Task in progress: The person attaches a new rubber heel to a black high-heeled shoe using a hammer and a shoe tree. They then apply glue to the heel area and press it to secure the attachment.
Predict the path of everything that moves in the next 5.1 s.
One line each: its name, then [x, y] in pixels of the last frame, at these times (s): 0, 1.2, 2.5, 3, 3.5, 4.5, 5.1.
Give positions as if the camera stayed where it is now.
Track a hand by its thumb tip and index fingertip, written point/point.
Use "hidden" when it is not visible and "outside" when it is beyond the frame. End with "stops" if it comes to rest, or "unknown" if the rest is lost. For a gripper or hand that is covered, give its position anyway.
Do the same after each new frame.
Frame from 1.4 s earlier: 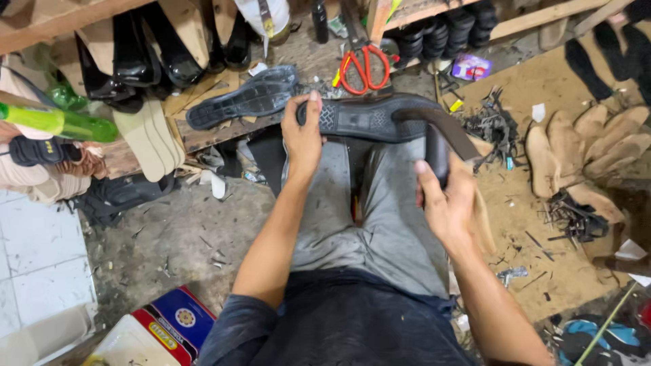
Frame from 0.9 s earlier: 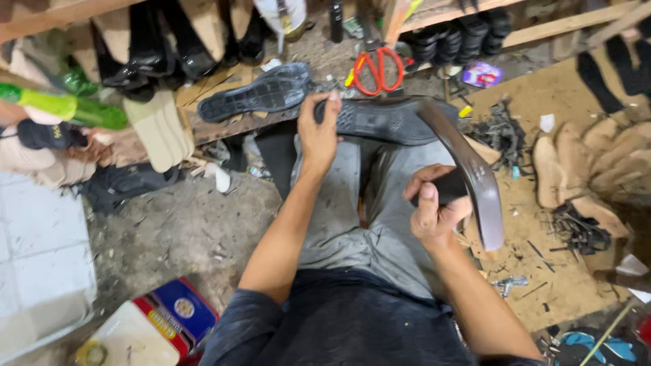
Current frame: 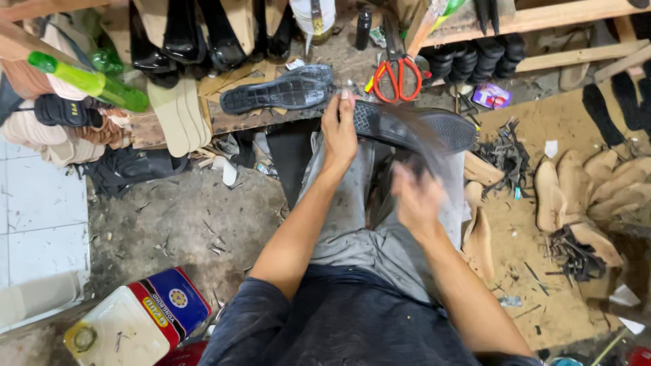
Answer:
cobbler's hammer with black handle: [417, 150] [438, 164] [440, 156] outside [519, 220] [464, 165] [510, 198]
soled black shoe on wooden last: [409, 126] [394, 128] [399, 124] [388, 133] stops
left hand: [342, 93]/[352, 99] [330, 93]/[342, 101] [346, 89]/[340, 90] [387, 158]/[414, 105] [387, 161]/[415, 107] [388, 151]/[418, 108] [389, 158]/[416, 109]
right hand: [403, 172]/[407, 164] [420, 186]/[422, 198] [421, 175]/[432, 160] [611, 252]/[605, 233] [495, 193]/[464, 206] [446, 172]/[450, 170] [479, 188]/[476, 191]

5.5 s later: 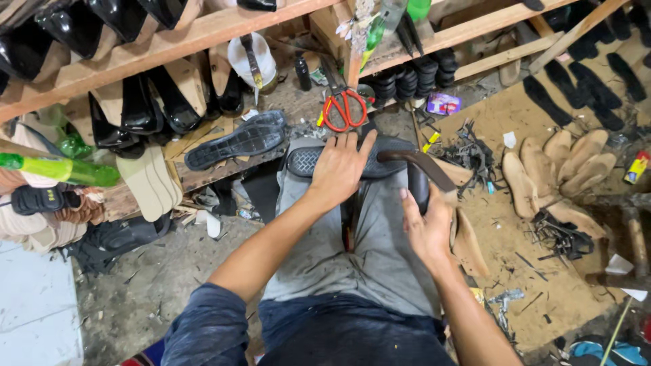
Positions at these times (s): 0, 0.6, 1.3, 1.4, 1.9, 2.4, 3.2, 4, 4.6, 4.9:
cobbler's hammer with black handle: [417, 179] [413, 299] [398, 285] stops
soled black shoe on wooden last: [354, 158] [374, 144] [393, 192] [392, 194] [385, 200] [373, 209] [354, 205] [384, 164] [365, 169] [362, 169]
left hand: [356, 174]/[370, 131] [378, 188]/[371, 115] [372, 152]/[363, 107] [372, 154]/[363, 111] [333, 148]/[366, 133] [291, 142]/[331, 155] [271, 128]/[298, 142] [318, 148]/[309, 128] [327, 151]/[363, 148] [320, 148]/[315, 130]
right hand: [403, 195]/[408, 203] [428, 272]/[431, 260] [431, 249]/[378, 234] [431, 250]/[377, 235] [388, 266]/[421, 228] [385, 256]/[406, 235] [386, 253]/[395, 245] [476, 181]/[434, 181] [429, 190]/[398, 171] [392, 206]/[397, 177]

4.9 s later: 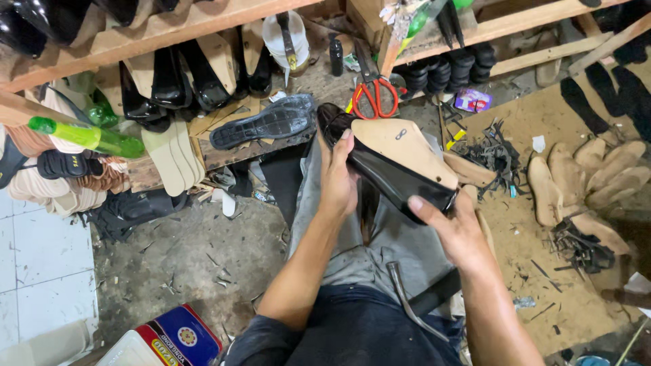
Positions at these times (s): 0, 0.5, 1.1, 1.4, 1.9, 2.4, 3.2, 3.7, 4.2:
soled black shoe on wooden last: [392, 163] [374, 146] [415, 71] outside outside outside stops
unsoled black shoe on wooden last: hidden outside outside outside outside [310, 38] [360, 139] [351, 147] [342, 153]
left hand: [347, 137]/[342, 118] [344, 152]/[331, 120] [316, 79]/[315, 57] outside outside [310, 92]/[293, 54] [367, 133]/[349, 94] [356, 145]/[347, 110] [345, 143]/[340, 120]
right hand: [417, 203]/[423, 174] [401, 189]/[405, 154] [428, 120]/[444, 83] [400, 43]/[432, 6] outside [349, 2]/outside [483, 41]/[480, 23] unknown

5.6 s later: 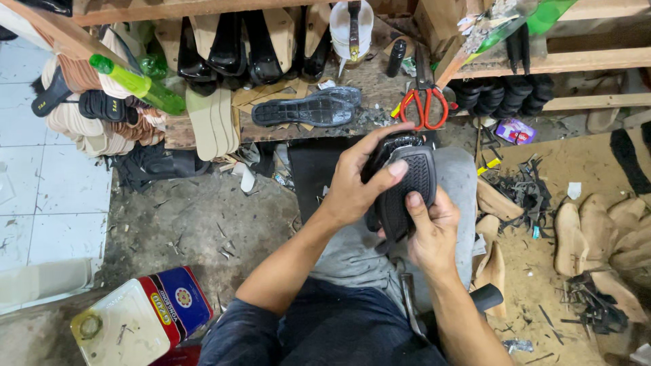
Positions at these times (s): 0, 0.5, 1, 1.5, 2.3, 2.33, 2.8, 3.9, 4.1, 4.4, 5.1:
unsoled black shoe on wooden last: [384, 178] [390, 182] [388, 183] [384, 185] [352, 178] [350, 177] [349, 165] [347, 166] [347, 167] [351, 171] [402, 247]
black rubber sole with heel: [405, 193] [403, 197] [401, 198] [392, 208] [357, 187] [356, 185] [354, 170] [352, 169] [352, 171] [359, 178] [413, 265]
left hand: [402, 168]/[410, 129] [411, 170]/[413, 138] [407, 168]/[410, 141] [404, 174]/[406, 149] [348, 136]/[357, 120] [346, 134]/[354, 119] [332, 112]/[342, 101] [343, 148]/[325, 108] [344, 150]/[323, 112] [356, 176]/[328, 126] [371, 284]/[366, 268]
right hand: [413, 195]/[403, 187] [409, 197]/[398, 189] [407, 197]/[397, 190] [392, 204]/[384, 201] [364, 198]/[369, 215] [364, 200]/[366, 217] [365, 182]/[362, 204] [363, 180]/[363, 201] [363, 181]/[364, 202] [369, 191]/[369, 206] [417, 253]/[451, 225]

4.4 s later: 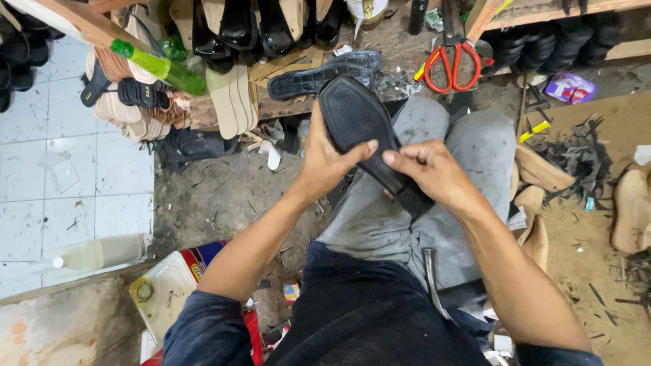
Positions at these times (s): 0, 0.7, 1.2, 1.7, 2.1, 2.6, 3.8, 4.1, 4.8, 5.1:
unsoled black shoe on wooden last: [368, 142] [426, 220] [427, 220] [430, 213] [431, 203] [367, 197] [389, 128] [411, 137] [413, 146] [409, 142]
black rubber sole with heel: [373, 147] [430, 242] [426, 234] [428, 222] [427, 249] [442, 181] [395, 157] [411, 167] [408, 175] [405, 170]
small black glue bottle: [417, 16] hidden hidden hidden hidden hidden [418, 10] [469, 31] [452, 56] [448, 63]
small black bottle cap: hidden hidden hidden hidden hidden hidden outside [483, 0] [454, 34] [449, 38]
left hand: [373, 146]/[342, 95] [392, 258]/[388, 241] [422, 216]/[417, 199] [423, 203]/[416, 190] [410, 220]/[409, 180] [384, 223]/[383, 171] [379, 163]/[397, 95] [390, 164]/[448, 110] [397, 170]/[457, 124] [394, 169]/[449, 119]
right hand: [388, 163]/[390, 178] [441, 226]/[480, 196] [438, 226]/[461, 200] [436, 215]/[458, 189] [440, 244]/[452, 224] [476, 182]/[511, 164] [402, 22]/outside [461, 26]/[466, 1] [471, 14]/[443, 28] [437, 49]/[432, 50]

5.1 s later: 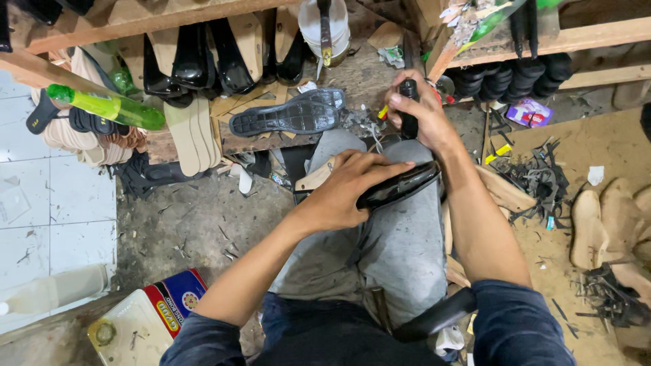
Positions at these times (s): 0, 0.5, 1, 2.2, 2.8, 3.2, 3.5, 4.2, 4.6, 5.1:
black rubber sole with heel: [371, 213] [372, 214] [373, 213] [375, 212] [376, 224] [378, 230] [378, 228] [391, 211] [413, 202] [409, 201]
small black glue bottle: [409, 110] [408, 94] [401, 89] [391, 80] [490, 155] [496, 187] [491, 184] [475, 200] [475, 199] [453, 203]
small black bottle cap: [408, 87] [407, 69] [394, 64] [366, 77] [341, 116] stops
left hand: [361, 210]/[411, 166] [367, 208]/[412, 165] [367, 210]/[413, 164] [370, 209]/[414, 164] [376, 203]/[417, 163] [371, 205]/[419, 177] [370, 201]/[422, 173] [384, 201]/[397, 195] [390, 210]/[405, 204] [391, 216]/[409, 210]
right hand: [400, 89]/[396, 87] [409, 71]/[408, 68] [409, 56]/[391, 64] [368, 82]/[382, 68] [471, 167]/[494, 138] [492, 201]/[496, 181] [487, 194]/[489, 176] [466, 215]/[471, 186] [479, 215]/[465, 187] [465, 212]/[432, 189]

